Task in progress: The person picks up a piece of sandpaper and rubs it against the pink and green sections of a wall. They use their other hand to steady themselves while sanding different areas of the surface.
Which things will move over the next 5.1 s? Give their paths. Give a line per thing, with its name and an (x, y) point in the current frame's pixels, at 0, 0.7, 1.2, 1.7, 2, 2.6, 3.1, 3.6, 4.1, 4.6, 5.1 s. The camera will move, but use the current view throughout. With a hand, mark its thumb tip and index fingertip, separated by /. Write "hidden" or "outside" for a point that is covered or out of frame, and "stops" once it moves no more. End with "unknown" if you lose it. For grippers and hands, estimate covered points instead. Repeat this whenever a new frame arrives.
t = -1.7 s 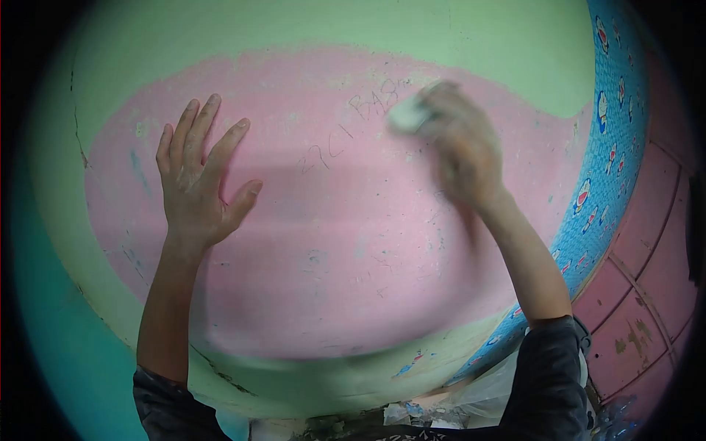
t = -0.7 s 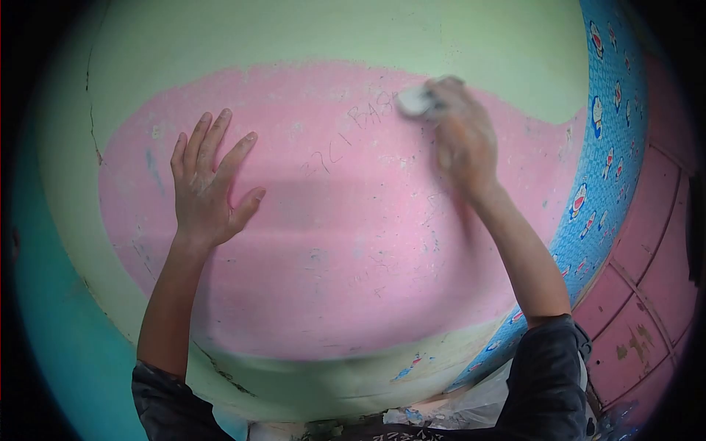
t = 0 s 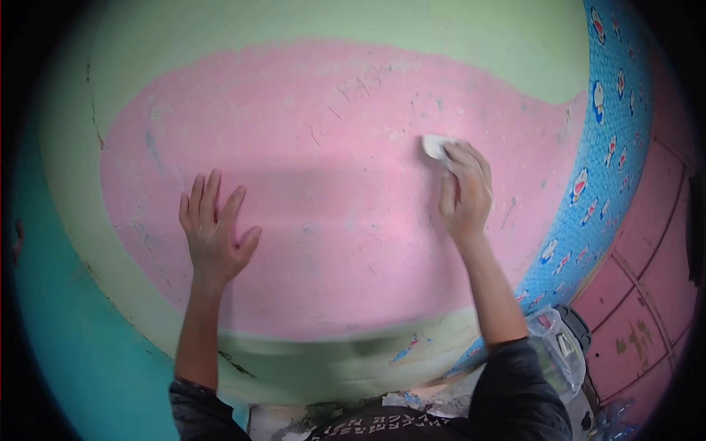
folded piece of sandpaper: (439, 148) (458, 242) (474, 248) (431, 254) (412, 260) (377, 272) (374, 269) (370, 269) (360, 266) (367, 268) (404, 256)
left hand: (255, 226)/(239, 188) (323, 302)/(292, 286) (326, 320)/(296, 306) (250, 315)/(221, 302) (227, 314)/(200, 299) (227, 313)/(199, 297) (225, 319)/(201, 300) stops
right hand: (444, 172)/(447, 167) (446, 253)/(451, 244) (464, 255)/(469, 245) (418, 262)/(423, 248) (392, 267)/(397, 252) (366, 274)/(365, 260) (358, 276)/(360, 262) (360, 275)/(361, 260) (348, 273)/(348, 261) (356, 273)/(360, 259) (381, 263)/(388, 250)

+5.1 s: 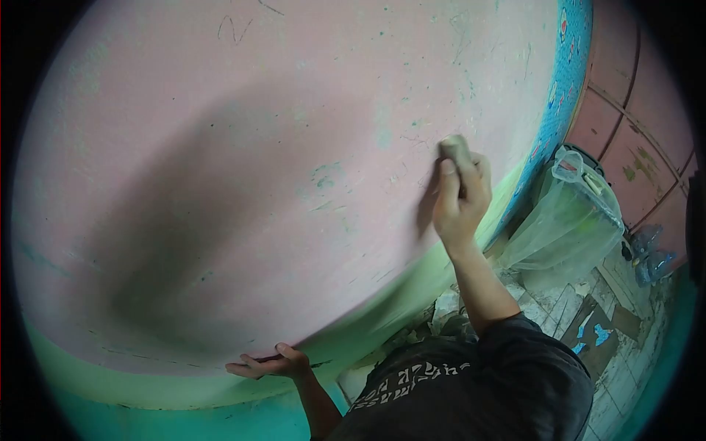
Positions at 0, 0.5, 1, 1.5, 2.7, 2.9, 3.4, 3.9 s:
folded piece of sandpaper: (456, 151) (493, 123) (491, 114) (483, 120) (481, 106) (484, 112) (498, 96) (497, 94)
left hand: (272, 346)/(236, 355) (283, 336)/(244, 350) (364, 271)/(321, 282) (395, 256)/(354, 265) (406, 256)/(365, 269) (413, 257)/(373, 267) (414, 256)/(374, 266) unknown
right hand: (428, 174)/(433, 152) (479, 142)/(479, 122) (481, 128)/(484, 107) (482, 122)/(482, 118) (483, 112)/(479, 104) (484, 119)/(482, 111) (497, 99)/(495, 91) (497, 100)/(494, 91)

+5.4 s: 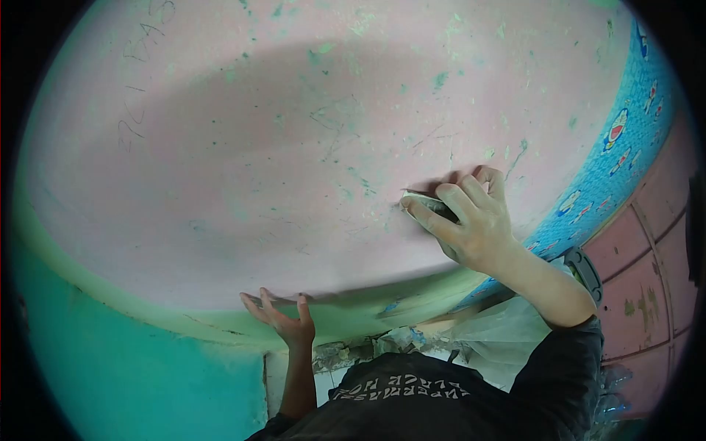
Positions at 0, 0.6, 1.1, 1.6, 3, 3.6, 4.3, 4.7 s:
folded piece of sandpaper: (427, 204) (432, 197) (430, 199) (424, 201) (453, 167) (465, 184) (560, 183) (574, 168)
left hand: (297, 298)/(260, 288) (295, 303)/(254, 295) (293, 298)/(254, 291) (296, 304)/(258, 294) (296, 303)/(260, 294) (303, 304)/(264, 297) (366, 280)/(329, 271) (397, 279)/(358, 272)
right hand: (434, 210)/(412, 198) (435, 212)/(414, 194) (431, 216)/(407, 198) (429, 215)/(410, 195) (444, 189)/(438, 163) (469, 195)/(461, 174) (552, 189)/(558, 175) (564, 175)/(571, 161)

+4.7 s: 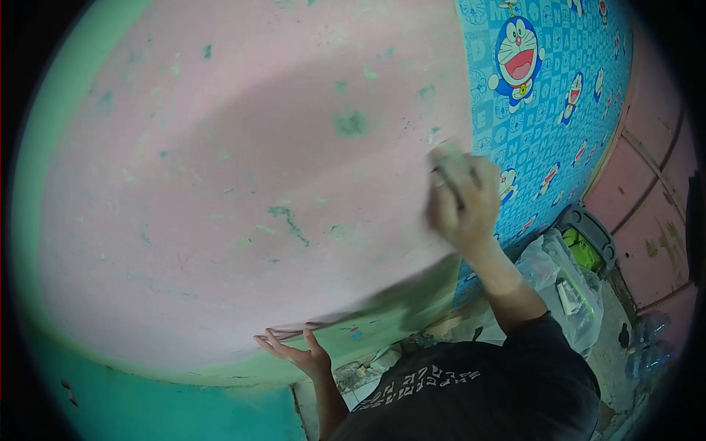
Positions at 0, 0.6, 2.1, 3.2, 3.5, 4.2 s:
folded piece of sandpaper: (450, 162) (459, 153) (471, 140) (347, 213) (265, 236) (183, 256)
right hand: (439, 177)/(435, 156) (460, 165)/(453, 147) (468, 163)/(467, 144) (365, 220)/(350, 217) (285, 239)/(263, 234) (195, 268)/(181, 263)

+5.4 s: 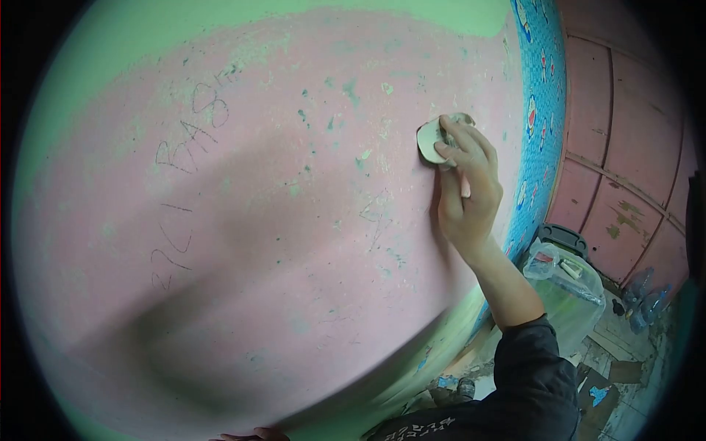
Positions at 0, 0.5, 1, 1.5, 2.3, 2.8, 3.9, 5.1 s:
folded piece of sandpaper: (437, 140) (415, 233) (480, 143) (518, 103) (500, 97) (501, 48) (479, 45) (460, 38)
left hand: (260, 429)/(218, 435) (265, 424)/(223, 433) (312, 400)/(265, 415) (377, 340)/(335, 360) (410, 307)/(368, 319) (405, 284)/(360, 274) (179, 293)/(121, 231) (176, 303)/(132, 244)
right hand: (430, 175)/(426, 159) (432, 226)/(429, 217) (487, 155)/(485, 145) (521, 113)/(521, 105) (511, 96)/(513, 92) (513, 60)/(512, 52) (496, 57)/(492, 47) (483, 54)/(477, 41)

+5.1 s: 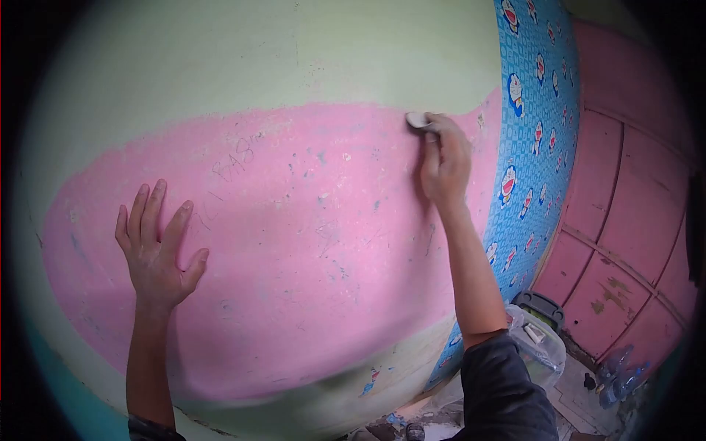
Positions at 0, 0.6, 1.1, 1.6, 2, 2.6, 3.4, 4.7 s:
folded piece of sandpaper: (419, 120) (410, 122) (397, 116) (435, 117) (441, 124) (457, 119) (452, 123) (438, 123)
left hand: (196, 247)/(184, 205) (194, 249)/(185, 207) (197, 249)/(188, 210) (193, 249)/(186, 210) (198, 247)/(187, 206) (278, 198)/(258, 158) (296, 210)/(275, 170) (143, 286)/(116, 254)
right hand: (435, 133)/(431, 123) (430, 133)/(424, 121) (410, 133)/(404, 120) (437, 131)/(437, 123) (451, 134)/(450, 126) (465, 130)/(464, 124) (459, 132)/(457, 125) (437, 129)/(437, 119)

